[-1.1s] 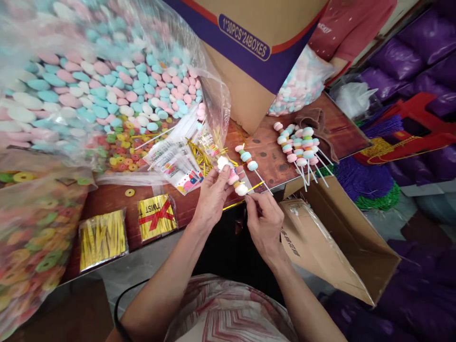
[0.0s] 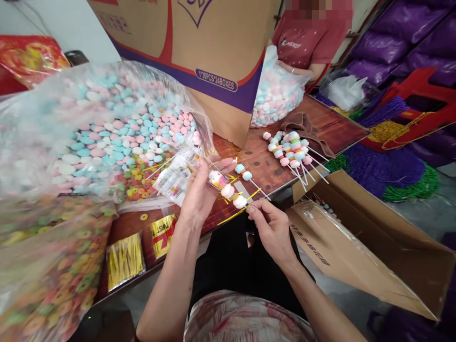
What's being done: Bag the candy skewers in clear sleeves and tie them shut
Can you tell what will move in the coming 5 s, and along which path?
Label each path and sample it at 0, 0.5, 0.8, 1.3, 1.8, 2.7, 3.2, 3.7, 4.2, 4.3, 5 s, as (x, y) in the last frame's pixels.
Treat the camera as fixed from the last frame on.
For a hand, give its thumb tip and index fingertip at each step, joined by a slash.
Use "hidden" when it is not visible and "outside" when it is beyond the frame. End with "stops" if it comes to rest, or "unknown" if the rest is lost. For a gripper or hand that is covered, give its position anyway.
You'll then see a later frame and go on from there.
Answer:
candy skewer with white and pink marshmallows: (228, 191) (234, 193) (225, 192) (211, 196) (198, 192) (193, 187) (197, 189) (191, 197) (192, 194) (192, 192) (195, 186)
clear printed candy sleeve: (212, 172) (221, 180) (208, 176) (194, 182) (186, 186) (187, 181) (191, 183) (184, 190) (185, 188) (186, 186) (190, 180)
left hand: (205, 156)/(220, 160) (218, 164)/(229, 174) (218, 165)/(224, 172) (208, 175)/(213, 182) (188, 177)/(200, 178) (193, 177)/(199, 181) (205, 186)/(211, 190) (186, 177)/(192, 182) (194, 182)/(199, 188) (196, 183)/(202, 188) (203, 193)/(209, 205)
right hand: (251, 205)/(250, 216) (254, 209)/(250, 212) (245, 206)/(246, 218) (228, 209)/(228, 217) (219, 205)/(216, 212) (207, 199)/(207, 205) (216, 215)/(219, 227) (218, 219)/(220, 228) (215, 216)/(217, 224) (214, 215)/(216, 224) (212, 211)/(211, 220)

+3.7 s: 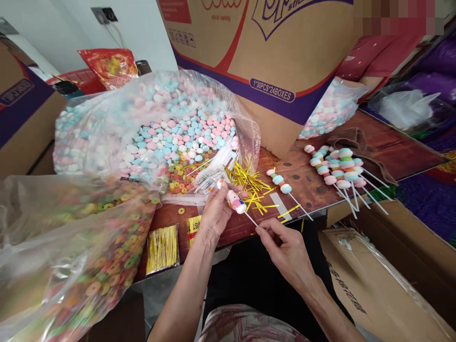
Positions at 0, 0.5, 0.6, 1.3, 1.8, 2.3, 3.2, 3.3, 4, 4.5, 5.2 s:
candy skewer with white and pink marshmallows: (233, 199) (233, 196) (234, 194) (238, 189) (225, 192) (230, 194) (221, 194) (221, 193) (245, 190) (253, 198) (253, 193)
clear printed candy sleeve: (227, 191) (228, 188) (230, 187) (234, 182) (221, 185) (227, 188) (221, 187) (221, 185) (248, 185) (257, 190) (255, 186)
gold twist tie: hidden hidden hidden hidden hidden hidden hidden (243, 187) (240, 205) (250, 215) (253, 210)
left hand: (231, 179)/(234, 184) (237, 184)/(240, 191) (240, 186)/(243, 192) (247, 198)/(250, 211) (232, 195)/(240, 197) (241, 205)/(247, 201) (225, 201)/(217, 207) (224, 200)/(219, 206) (242, 204)/(239, 204) (250, 205)/(245, 213) (253, 205)/(250, 208)
right hand: (259, 227)/(259, 236) (256, 223)/(256, 232) (254, 222)/(254, 232) (254, 217)/(250, 226) (249, 224)/(246, 233) (247, 212)/(247, 227) (243, 193)/(243, 197) (248, 189)/(246, 194) (245, 205)/(246, 211) (252, 212)/(255, 218) (260, 208)/(256, 212)

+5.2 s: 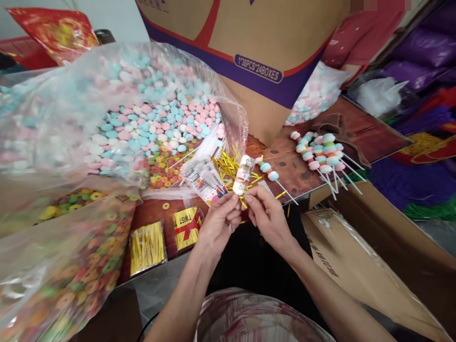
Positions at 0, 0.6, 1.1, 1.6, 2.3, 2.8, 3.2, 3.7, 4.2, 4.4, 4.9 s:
candy skewer with white and pink marshmallows: (241, 182) (243, 191) (281, 196) (406, 215) hidden hidden hidden hidden hidden hidden hidden
clear printed candy sleeve: (243, 176) (238, 187) (281, 188) (403, 217) hidden hidden hidden hidden hidden hidden hidden
gold twist tie: (242, 200) (261, 199) (283, 224) hidden hidden hidden hidden hidden hidden hidden hidden
candy skewer with blue and pink marshmallows: hidden hidden hidden hidden hidden hidden (320, 158) (289, 165) (276, 188) stops
clear printed candy sleeve: hidden hidden hidden (208, 180) (255, 194) (243, 195) (249, 184) (234, 174) stops
left hand: (242, 195)/(239, 198) (239, 183)/(256, 191) (290, 211)/(292, 209) (210, 185)/(208, 188) (249, 193)/(259, 202) (248, 181)/(244, 183) (253, 170)/(244, 174) (235, 162)/(233, 169) (237, 163)/(232, 172) (240, 164)/(234, 170) (236, 165)/(230, 173)
right hand: (249, 197)/(245, 202) (266, 196)/(260, 203) (281, 229)/(276, 241) (348, 202)/(343, 199) (263, 191)/(263, 199) (269, 185)/(270, 207) (324, 168)/(320, 168) (308, 184)/(304, 184) (305, 205)/(298, 202) (310, 206)/(303, 204) (304, 210)/(299, 206)

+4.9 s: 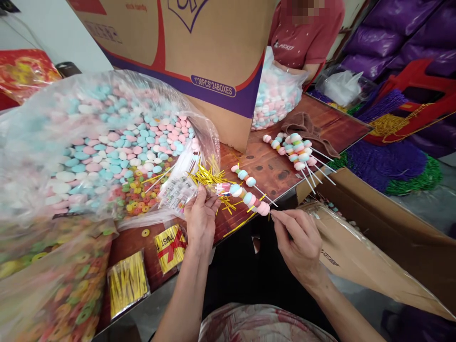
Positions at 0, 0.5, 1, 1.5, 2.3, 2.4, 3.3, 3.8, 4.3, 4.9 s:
candy skewer with blue and pink marshmallows: (249, 199) (252, 202) (248, 207) (254, 203) (246, 208) (249, 204) (244, 209) (246, 209) (237, 216) (235, 210)
clear printed candy sleeve: (213, 190) (211, 192) (214, 194) (211, 195) (212, 195) (212, 196) (213, 195) (212, 198) stops
left hand: (206, 183)/(205, 190) (202, 184)/(202, 190) (204, 185)/(206, 193) (199, 185)/(202, 194) (204, 186)/(207, 193) (203, 186)/(206, 193) (202, 186)/(205, 192) (202, 187)/(205, 194) (195, 190)/(200, 198) (194, 191)/(199, 194)
right hand: (277, 216)/(271, 213) (282, 218)/(275, 215) (282, 222)/(273, 221) (280, 220)/(276, 219) (274, 222)/(268, 221) (274, 221)/(269, 220) (277, 224)/(269, 223) (273, 222)/(268, 222) (270, 233)/(262, 232) (259, 224)/(254, 226)

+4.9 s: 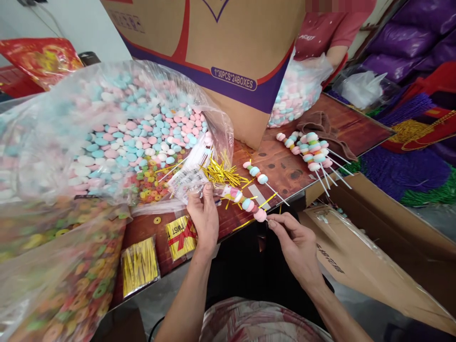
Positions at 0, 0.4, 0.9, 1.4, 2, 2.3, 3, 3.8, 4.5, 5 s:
candy skewer with blue and pink marshmallows: (247, 204) (245, 206) (244, 207) (245, 204) (237, 206) (239, 208) (237, 203) (234, 199) (228, 203) (231, 202)
clear printed candy sleeve: (221, 192) (224, 191) (227, 189) (235, 185) (226, 192) (227, 195) (226, 191) (227, 191) (221, 195) (223, 194)
right hand: (272, 220)/(265, 221) (271, 224)/(265, 224) (268, 225)/(260, 222) (255, 222)/(255, 229) (258, 222)/(252, 230) (261, 227)/(252, 227) (246, 219)/(247, 226) (248, 213)/(241, 214) (246, 218)/(233, 206) (250, 222)/(235, 210)

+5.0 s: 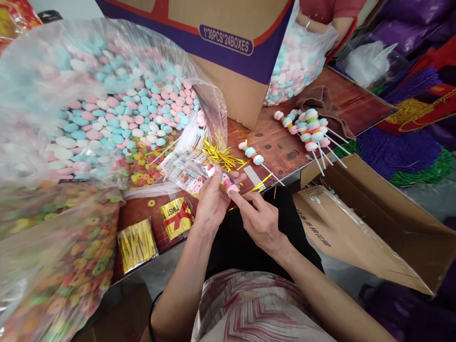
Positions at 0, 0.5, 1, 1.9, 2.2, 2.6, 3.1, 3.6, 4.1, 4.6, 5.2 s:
candy skewer with blue and pink marshmallows: (224, 182) (219, 181) (225, 164) (225, 169) (230, 166) (214, 166) (213, 171) (188, 170) (201, 169) (209, 165) (228, 165)
clear printed candy sleeve: (216, 175) (213, 174) (221, 160) (221, 165) (227, 162) (210, 162) (209, 166) (187, 163) (202, 163) (210, 160) (229, 160)
gold twist tie: hidden hidden hidden hidden hidden hidden hidden hidden (224, 168) (219, 184) (222, 184)
left hand: (224, 164)/(225, 172) (226, 166)/(228, 177) (240, 179)/(241, 180) (231, 178)/(227, 188) (236, 185)/(235, 195) (231, 173)/(232, 174) (234, 184)/(240, 184) (199, 188)/(196, 194) (204, 184)/(199, 190) (208, 182)/(203, 185) (226, 185)/(224, 187)
right hand: (244, 202)/(229, 190) (239, 198)/(227, 188) (238, 193)/(230, 190) (240, 193)/(237, 196) (243, 188)/(238, 192) (240, 200)/(237, 207) (235, 191)/(237, 206) (220, 202)/(220, 212) (231, 171)/(227, 175) (225, 182)/(221, 184) (226, 182)/(230, 188)

